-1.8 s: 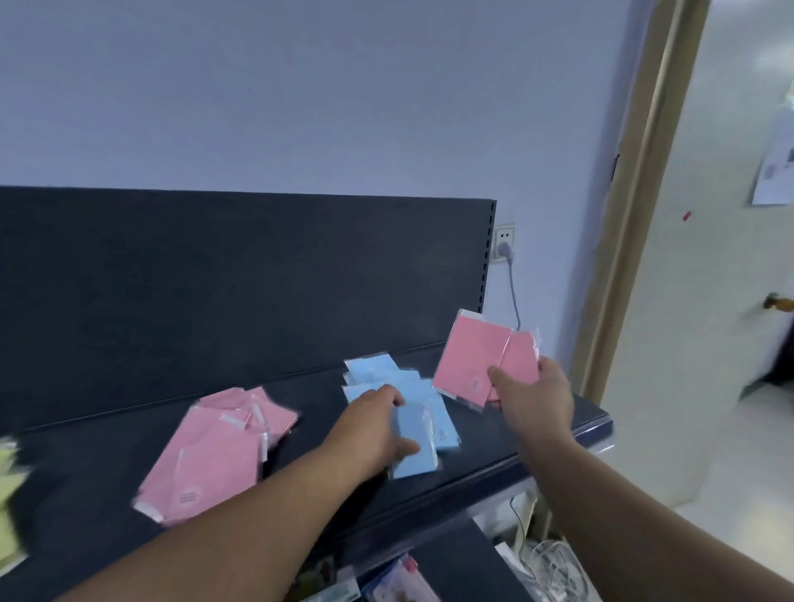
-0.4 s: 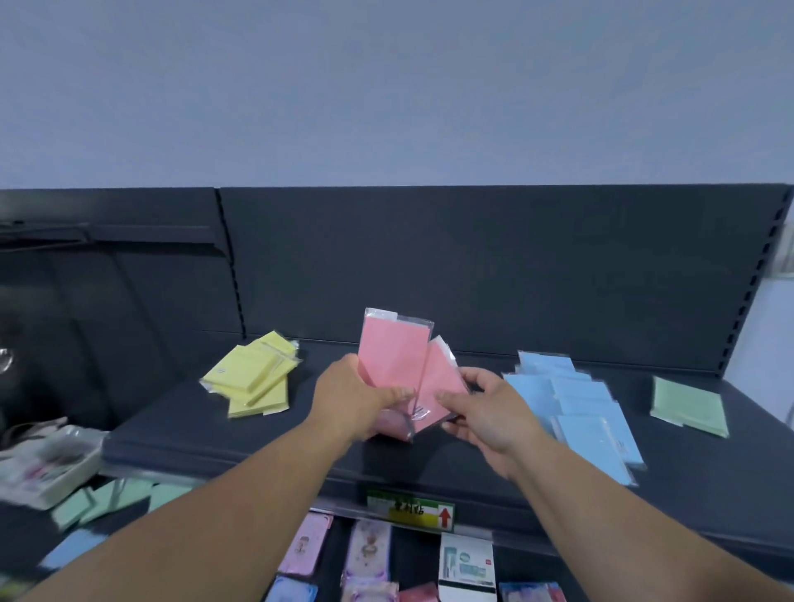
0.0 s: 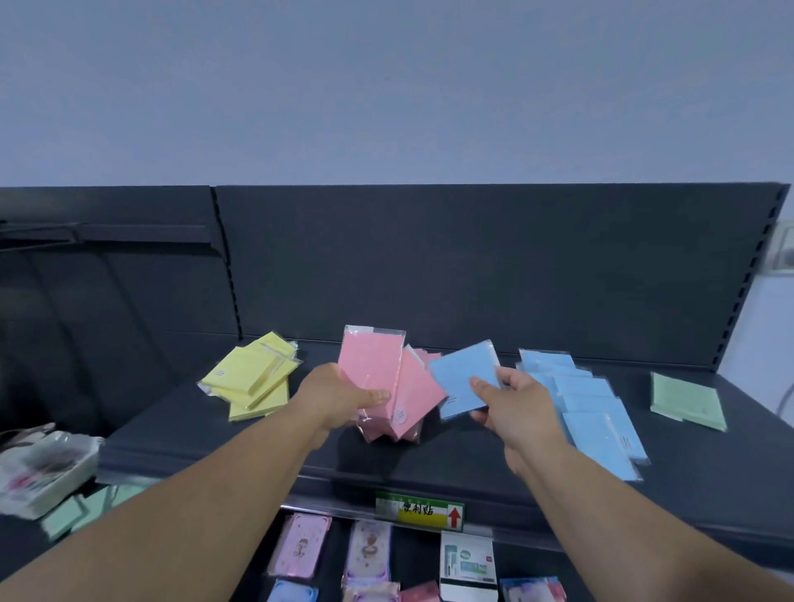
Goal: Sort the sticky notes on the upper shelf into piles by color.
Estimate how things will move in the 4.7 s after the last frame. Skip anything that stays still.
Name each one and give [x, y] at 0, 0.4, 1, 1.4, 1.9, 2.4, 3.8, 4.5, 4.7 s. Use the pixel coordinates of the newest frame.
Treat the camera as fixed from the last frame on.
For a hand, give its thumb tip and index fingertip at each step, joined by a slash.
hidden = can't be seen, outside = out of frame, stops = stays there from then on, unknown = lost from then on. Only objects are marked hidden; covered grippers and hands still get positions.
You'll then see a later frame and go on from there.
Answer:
pink sticky note packs: [386, 380] [390, 402] stops
square blue sticky note pack: [465, 379] [509, 369] [587, 415] [587, 415] [587, 415] [587, 415] hidden hidden hidden
left hand: [386, 396]/[367, 386] [375, 412]/[359, 349] [527, 421]/[511, 376] [500, 422]/[480, 382] [285, 411]/[262, 366] [171, 442]/[161, 395] outside outside outside
right hand: [474, 375]/[487, 368] [524, 369]/[533, 359] [622, 444]/[633, 413] [612, 427]/[617, 387] [352, 435]/[343, 386] [332, 400]/[298, 369] outside [19, 517]/[61, 476] [66, 519]/[106, 484]

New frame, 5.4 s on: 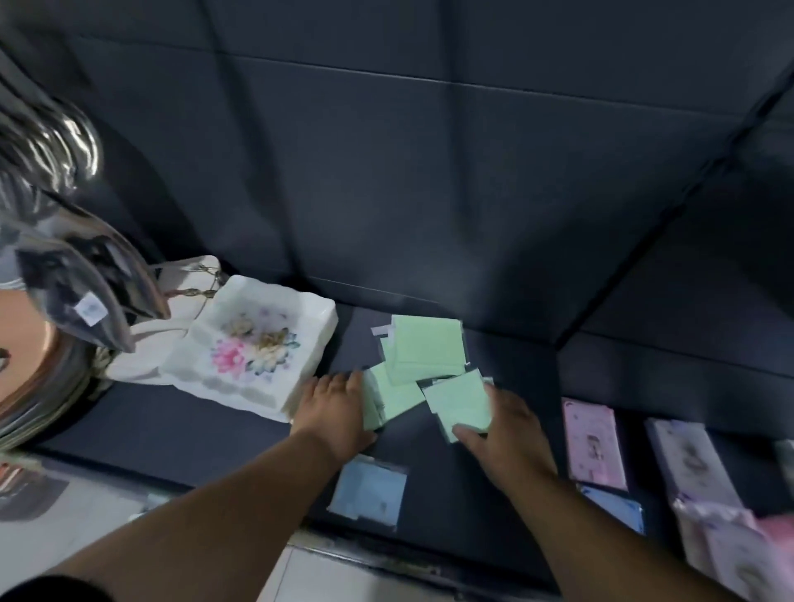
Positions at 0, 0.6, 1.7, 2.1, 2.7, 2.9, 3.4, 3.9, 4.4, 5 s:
bunch of green sticky note packs, mixed sizes: [371, 400] [429, 342] [400, 344] [665, 94] hidden hidden hidden hidden hidden hidden
bunch of green sticky note packs: [459, 402] [473, 408] [506, 396] outside hidden hidden hidden hidden hidden hidden
left hand: [380, 425]/[356, 355] [447, 365]/[415, 303] [400, 344]/[376, 331] [538, 145]/[510, 96] unknown
right hand: [454, 425]/[486, 382] [481, 430]/[497, 415] [498, 402]/[524, 394] outside unknown

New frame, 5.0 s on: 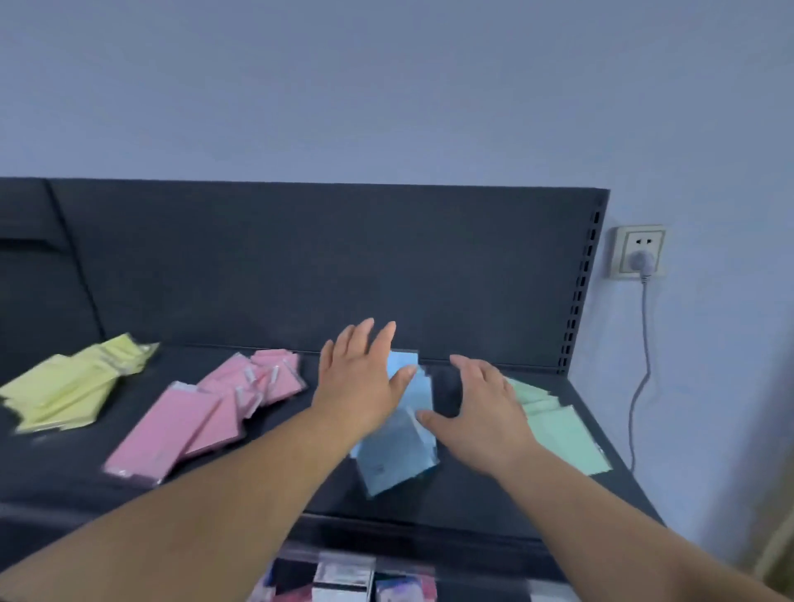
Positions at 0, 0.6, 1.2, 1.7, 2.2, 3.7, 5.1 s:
small blue sticky note pack: outside outside outside outside outside [17, 502] outside
large green sticky note pack: hidden hidden [28, 481] [28, 481] [28, 481] [23, 481] outside
left hand: [410, 356]/[388, 312] outside outside outside outside outside outside
right hand: [416, 406]/[455, 349] outside outside outside outside [5, 490]/[35, 490] outside

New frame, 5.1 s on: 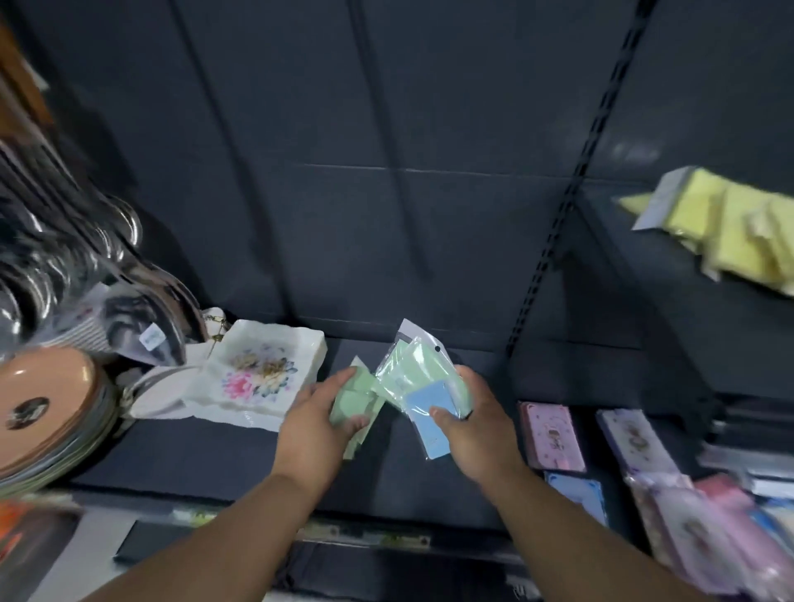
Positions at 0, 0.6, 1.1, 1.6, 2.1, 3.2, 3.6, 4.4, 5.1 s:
small blue sticky note pack: [433, 418] [699, 414] hidden hidden hidden outside outside outside outside
small green sticky note packs: [356, 405] [480, 316] hidden hidden hidden outside hidden hidden hidden
large green sticky note pack: [419, 369] outside hidden hidden hidden hidden outside hidden hidden
left hand: [363, 414]/[356, 366] [512, 343]/[476, 212] unknown
right hand: [437, 407]/[446, 370] [738, 382]/outside unknown

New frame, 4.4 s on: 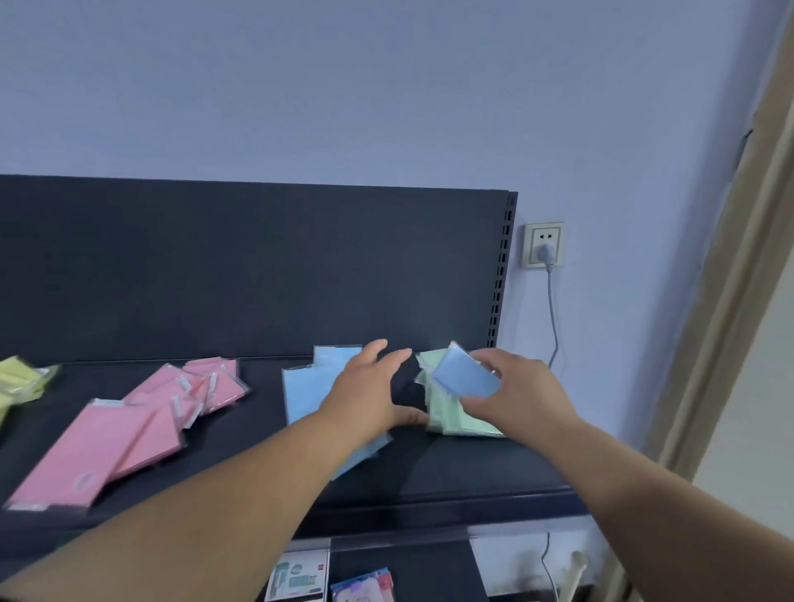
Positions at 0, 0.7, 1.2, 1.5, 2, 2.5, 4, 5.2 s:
small blue sticky note pack: [464, 375] [344, 445] [371, 453] stops
large green sticky note pack: [457, 411] [457, 411] [457, 411] [457, 411] [510, 401] [512, 353] [531, 321] [482, 327]
left hand: [430, 415]/[408, 341] [322, 449]/[320, 389] [375, 409]/[366, 368] [432, 389]/[422, 360] [463, 429]/[457, 386] [474, 442]/[455, 402] [451, 366]/[437, 357] [443, 365]/[418, 369]
right hand: [467, 398]/[464, 359] [343, 472]/[333, 420] [435, 398]/[437, 376] [507, 399]/[509, 370] [519, 412]/[518, 378] [540, 357]/[539, 348] [537, 327]/[539, 319] [492, 339]/[490, 324]

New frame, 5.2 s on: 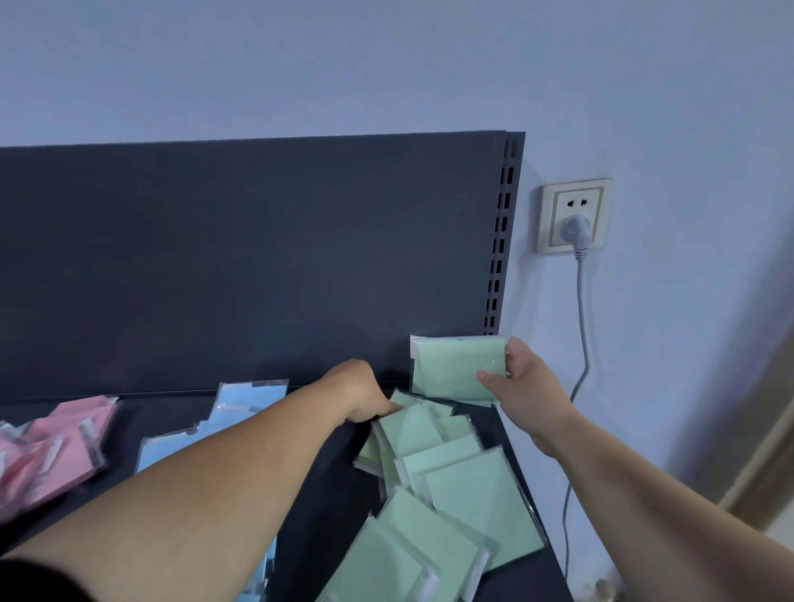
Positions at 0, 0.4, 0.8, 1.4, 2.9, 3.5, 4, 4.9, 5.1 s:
large green sticky note pack: [458, 367] [452, 347] [443, 345] [433, 366] [411, 354] stops
green sticky note pack: [416, 405] [386, 369] [394, 373] [421, 378] hidden hidden hidden hidden hidden
square green sticky note pack: [454, 429] [454, 429] [454, 429] [454, 429] [424, 422] [416, 388] stops
small green sticky note pack: [411, 431] [411, 431] [411, 431] [411, 431] [382, 419] [369, 444] [367, 467] [367, 467] hidden
left hand: [407, 410]/[372, 414] [372, 346]/[373, 349] [386, 342]/[398, 341] [421, 345]/[426, 329] [380, 415]/[357, 397] [340, 410]/[352, 413] [395, 403]/[381, 381] [413, 425]/[405, 408] [436, 468]/[422, 465]
right hand: [483, 371]/[479, 349] [472, 354]/[469, 334] [460, 348]/[459, 339] [432, 374]/[437, 354] [432, 402]/[437, 377] [456, 364]/[459, 352] [444, 407]/[454, 361] [470, 424]/[488, 397] [484, 505]/[495, 456]

